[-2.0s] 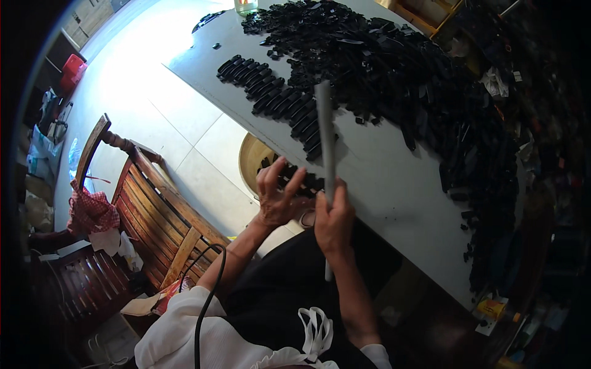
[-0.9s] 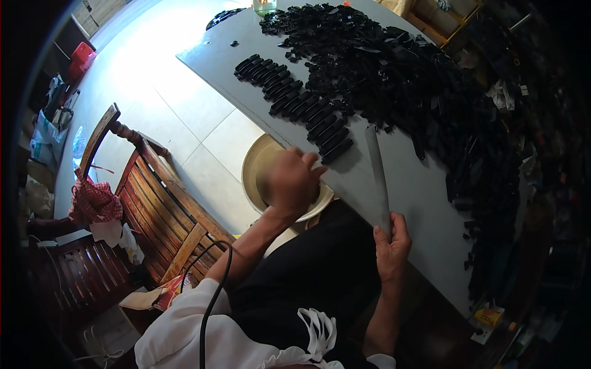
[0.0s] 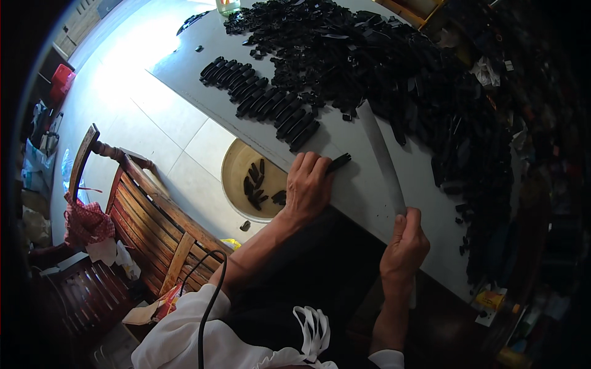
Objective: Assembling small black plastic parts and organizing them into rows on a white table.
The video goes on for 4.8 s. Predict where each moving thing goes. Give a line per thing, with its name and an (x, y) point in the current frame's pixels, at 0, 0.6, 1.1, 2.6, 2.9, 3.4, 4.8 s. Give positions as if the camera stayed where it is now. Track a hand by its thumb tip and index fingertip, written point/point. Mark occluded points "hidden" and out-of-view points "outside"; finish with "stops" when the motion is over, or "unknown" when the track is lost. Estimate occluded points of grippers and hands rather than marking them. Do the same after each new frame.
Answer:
long gray rod: (396, 196) (387, 202) (399, 199) (377, 196) (379, 177) (389, 187) (374, 186)
oblong black plastic part: (335, 165) (336, 164) (363, 188) stops
oblong black plastic part: (299, 128) (299, 128) (299, 128) (319, 140) (321, 139) (333, 146) (333, 152)
oblong black plastic part: hidden hidden (287, 114) (287, 114) (287, 114) (287, 114) (296, 122)
left hand: (329, 175)/(329, 162) (329, 174)/(329, 163) (344, 177)/(339, 155) (313, 153)/(311, 142) (317, 154)/(314, 144) (322, 152)/(316, 138) (295, 138)/(286, 127)
right hand: (390, 214)/(396, 216) (383, 212)/(387, 219) (400, 205)/(397, 217) (375, 189)/(378, 203) (372, 183)/(376, 195) (395, 185)/(394, 201) (375, 180)/(378, 195)

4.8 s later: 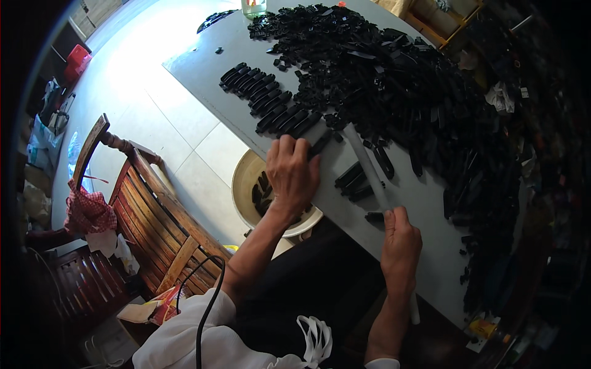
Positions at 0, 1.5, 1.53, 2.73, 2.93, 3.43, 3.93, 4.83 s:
long gray rod: (389, 216) (383, 179) (383, 180) (380, 176) (382, 190) (386, 196) (373, 183) (370, 202)
oblong black plastic part: (319, 145) (342, 171) (342, 171) (342, 171) (342, 171) (342, 171) hidden hidden
oblong black plastic part: (305, 125) (319, 152) (321, 152) (333, 166) (333, 166) (333, 166) (333, 166) hidden
oblong black plastic part: (293, 122) (293, 122) (293, 122) (317, 141) (317, 142) (327, 152) (327, 152) hidden
oblong black plastic part: hidden (286, 119) (286, 119) (286, 119) (286, 119) (289, 121) (311, 136) hidden
left hand: (315, 157)/(307, 146) (318, 161)/(314, 142) (318, 161)/(314, 141) (314, 151)/(309, 141) (313, 152)/(308, 142) (289, 132)/(280, 126) (309, 149)/(302, 142) (346, 179)/(345, 158)
right hand: (390, 210)/(391, 224) (381, 191)/(383, 206) (379, 192)/(381, 205) (378, 181)/(380, 194) (375, 175)/(378, 190) (381, 191)/(385, 206) (364, 175)/(369, 185) (361, 213)/(382, 183)

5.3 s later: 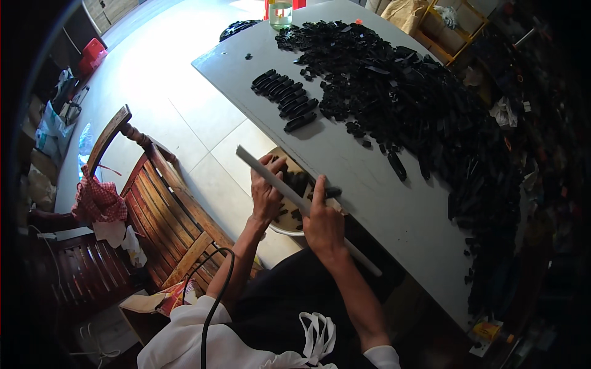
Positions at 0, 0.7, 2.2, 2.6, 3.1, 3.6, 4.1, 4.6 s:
long gray rod: (305, 206) (354, 214) (416, 231) (406, 236) (400, 234) (405, 229) (394, 232) (398, 222)
bunch of black plastic parts: (300, 184) (289, 194) stops
oblong black plastic part: (300, 122) (300, 122) (367, 194) (368, 193) (383, 204) stops
oblong black plastic part: hidden hidden (338, 154) (338, 154) (355, 173) (361, 177) (371, 186) (371, 186)
oblong black plastic part: hidden hidden (331, 151) (331, 151) (331, 151) (331, 151) (341, 162) (353, 169)
left hand: (280, 175)/(282, 159) (296, 87)/(283, 71) (358, 201)/(358, 191) (360, 201)/(360, 191) (347, 181)/(347, 171) (355, 186)/(354, 175) (331, 174)/(329, 163) (346, 181)/(343, 170)
right hand: (307, 215)/(322, 178) (352, 232)/(362, 209) (407, 243)/(414, 250) (401, 237)/(405, 250) (396, 231)/(400, 245) (400, 222)/(403, 236) (391, 226)/(396, 242) (391, 213)/(395, 225)

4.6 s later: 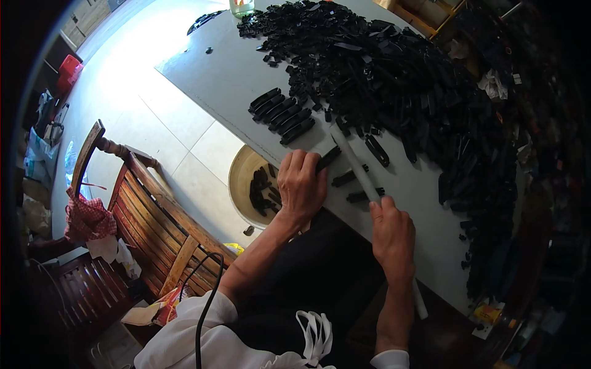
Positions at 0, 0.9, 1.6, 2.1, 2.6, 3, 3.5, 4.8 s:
long gray rod: (383, 212) (381, 188) (383, 198) (372, 187) (386, 188) (385, 196) (392, 194) (440, 226)
oblong black plastic part: (326, 159) (339, 170) stops
oblong black plastic part: (297, 131) (314, 146) (331, 161) stops
oblong black plastic part: (294, 122) (294, 122) (295, 121) (311, 136) (325, 152) (327, 150) (325, 150) (398, 181)
left hand: (322, 171)/(317, 160) (311, 159)/(308, 146) (292, 132)/(284, 120) (307, 149)/(303, 137) (308, 143)/(297, 132) (320, 158)/(316, 147) (301, 142)/(296, 133) (386, 187)/(394, 175)
right hand: (374, 202)/(381, 215) (374, 192)/(381, 206) (378, 193)/(385, 214) (363, 174)/(372, 192) (381, 185)/(388, 202) (377, 185)/(382, 202) (387, 188)/(394, 207) (437, 233)/(433, 250)

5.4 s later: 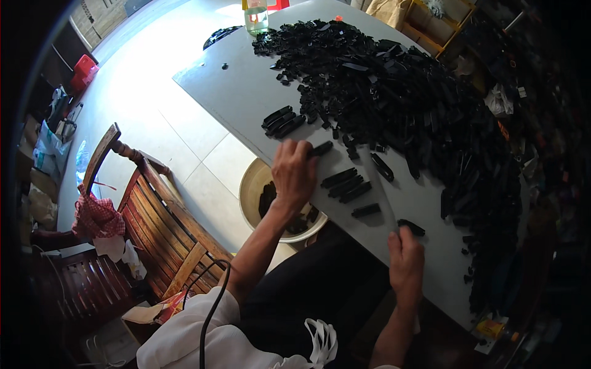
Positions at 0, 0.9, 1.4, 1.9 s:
long gray rod: (394, 231) (390, 201) (379, 194) (384, 182)
oblong black plastic part: (318, 150) (334, 169) stops
oblong black plastic part: (290, 127) (290, 127) (311, 145) (312, 149)
right hand: (391, 232)/(394, 246) (386, 198)/(392, 220) (370, 186)/(378, 204) (378, 179)/(383, 197)

